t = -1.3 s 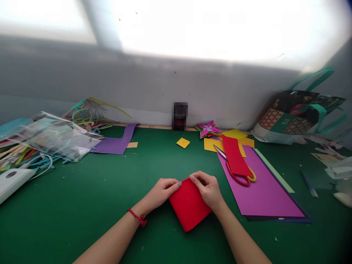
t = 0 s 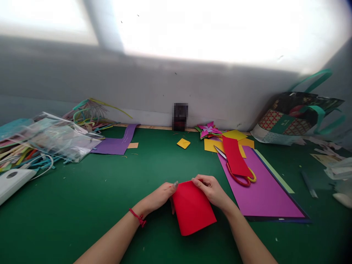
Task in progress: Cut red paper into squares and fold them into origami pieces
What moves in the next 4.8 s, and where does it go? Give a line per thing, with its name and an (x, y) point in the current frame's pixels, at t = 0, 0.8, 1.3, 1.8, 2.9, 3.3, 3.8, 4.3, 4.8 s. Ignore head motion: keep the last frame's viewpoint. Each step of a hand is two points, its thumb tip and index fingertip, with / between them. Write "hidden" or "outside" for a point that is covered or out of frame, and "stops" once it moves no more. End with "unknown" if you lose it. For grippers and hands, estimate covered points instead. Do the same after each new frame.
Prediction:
folded red paper square: (193, 207) (191, 206) (191, 201) (192, 202) (192, 196) stops
left hand: (179, 180)/(183, 205) (185, 189)/(187, 200) (184, 187)/(183, 199) (184, 187)/(185, 198) (182, 181)/(188, 183) stops
right hand: (195, 179)/(198, 191) (194, 180)/(196, 191) (196, 176)/(193, 183) (197, 176)/(193, 184) (198, 174)/(194, 179) (198, 174)/(193, 179) (198, 174)/(194, 179) (198, 174)/(194, 180) (198, 174)/(198, 183)

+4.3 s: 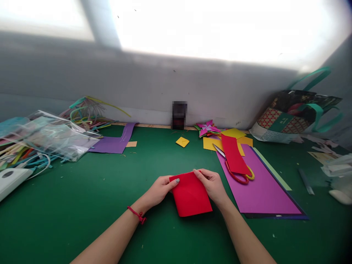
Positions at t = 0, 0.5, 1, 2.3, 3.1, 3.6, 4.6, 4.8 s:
folded red paper square: (190, 194) (190, 194) (190, 194) (191, 197) (188, 229) (193, 222) (191, 201) (190, 198)
left hand: (180, 178)/(187, 180) (180, 178)/(187, 182) (180, 178)/(187, 181) (180, 180)/(184, 186) (187, 203)/(169, 210) (186, 198)/(169, 211) (183, 188)/(185, 200) (182, 187)/(181, 208)
right hand: (196, 172)/(192, 178) (196, 172)/(197, 181) (196, 171)/(191, 177) (197, 173)/(193, 179) (183, 195)/(185, 209) (188, 188)/(186, 200) (196, 174)/(193, 181) (196, 174)/(192, 180)

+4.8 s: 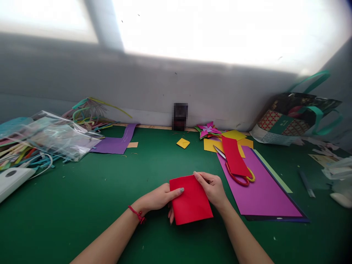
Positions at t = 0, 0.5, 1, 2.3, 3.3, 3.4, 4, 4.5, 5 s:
folded red paper square: (191, 199) (191, 193) (192, 191) (193, 186) (182, 195) (183, 194) stops
left hand: (183, 188)/(181, 210) (183, 186)/(189, 204) (185, 189)/(191, 205) (185, 192)/(188, 198) (182, 184)/(185, 183) stops
right hand: (196, 175)/(193, 181) (200, 172)/(195, 176) (201, 171)/(197, 175) (205, 170)/(200, 170) (195, 176)/(190, 177) stops

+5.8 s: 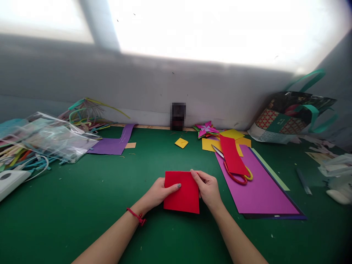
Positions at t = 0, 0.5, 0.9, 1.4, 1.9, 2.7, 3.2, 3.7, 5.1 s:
folded red paper square: (182, 192) (190, 214) (191, 222) (197, 220) (195, 215) (196, 206) (190, 198) (180, 185) (187, 185)
left hand: (181, 184)/(184, 183) (181, 184)/(182, 192) (189, 191)/(186, 202) (194, 197)/(184, 207) (190, 197)/(176, 209) (182, 187)/(176, 199) (185, 175)/(184, 183) (176, 160)/(180, 169) (177, 166)/(184, 169)
right hand: (193, 172)/(187, 175) (191, 183)/(189, 195) (190, 188)/(184, 196) (195, 186)/(192, 195) (194, 184)/(194, 194) (197, 178)/(193, 184) (194, 171)/(190, 178) (188, 158)/(179, 160) (201, 153)/(183, 153)

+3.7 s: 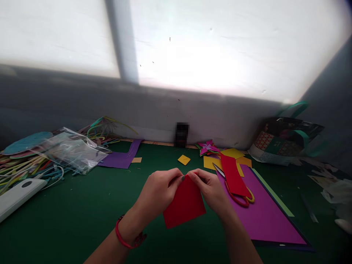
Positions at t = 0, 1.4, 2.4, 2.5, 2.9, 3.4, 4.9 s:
folded red paper square: (184, 200) (190, 199) (189, 200) (189, 200) (188, 201) (189, 200) (201, 211)
left hand: (181, 176)/(184, 185) (183, 182)/(188, 185) (182, 180)/(187, 184) (182, 180)/(186, 184) (183, 181)/(186, 186) (182, 180)/(187, 185) (195, 193)/(186, 202)
right hand: (191, 175)/(184, 177) (202, 171)/(187, 171) (200, 174)/(188, 169) (200, 174)/(188, 170) (200, 174)/(188, 171) (198, 174)/(187, 171) (202, 184)/(205, 199)

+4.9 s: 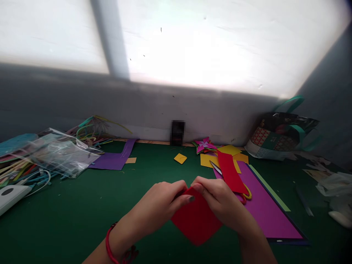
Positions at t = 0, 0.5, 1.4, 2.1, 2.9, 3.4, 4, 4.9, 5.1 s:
folded red paper square: (195, 214) (207, 209) (198, 200) (196, 196) (200, 190) (202, 187) (204, 181) (200, 179) (192, 185)
left hand: (189, 194)/(180, 205) (193, 192)/(192, 204) (187, 185)/(194, 179) (185, 182)/(190, 189) (192, 190)/(190, 199) (193, 187)/(194, 199) (193, 190)/(193, 201) (193, 190)/(196, 195) (192, 184)/(193, 188)
right hand: (196, 184)/(200, 201) (209, 174)/(208, 190) (207, 170)/(203, 181) (207, 167)/(204, 180) (216, 164)/(210, 176) (221, 164)/(215, 176) (222, 162)/(217, 174) (218, 163)/(213, 173) (210, 166)/(205, 174)

